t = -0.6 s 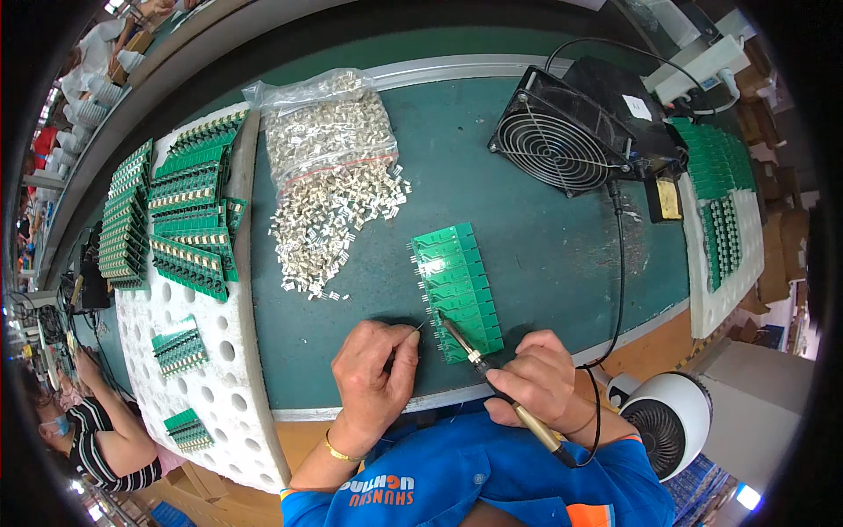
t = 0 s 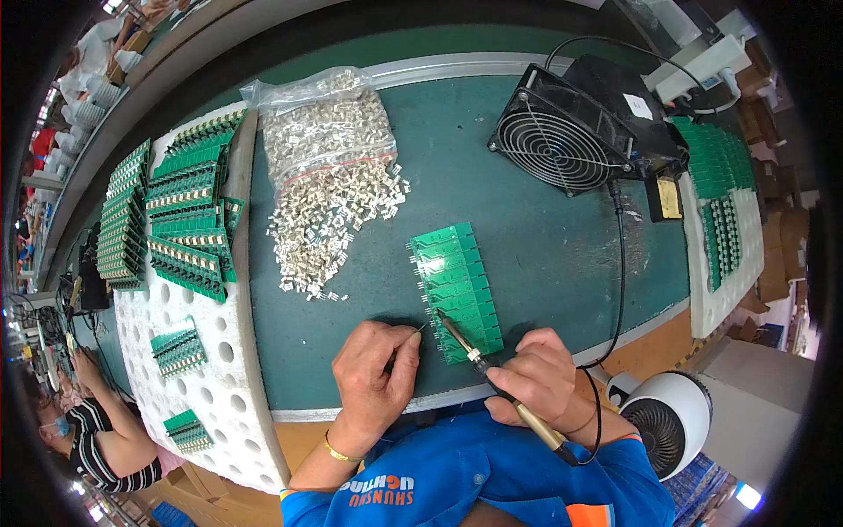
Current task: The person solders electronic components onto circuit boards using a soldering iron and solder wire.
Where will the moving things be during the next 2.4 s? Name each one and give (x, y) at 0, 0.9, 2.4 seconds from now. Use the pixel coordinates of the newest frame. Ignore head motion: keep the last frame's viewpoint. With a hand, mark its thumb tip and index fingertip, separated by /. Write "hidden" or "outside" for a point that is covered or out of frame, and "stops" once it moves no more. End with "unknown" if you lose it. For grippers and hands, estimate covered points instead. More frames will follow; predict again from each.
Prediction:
right hand: (474, 400)/(490, 374) (479, 398)/(494, 373) (488, 377)/(495, 362)

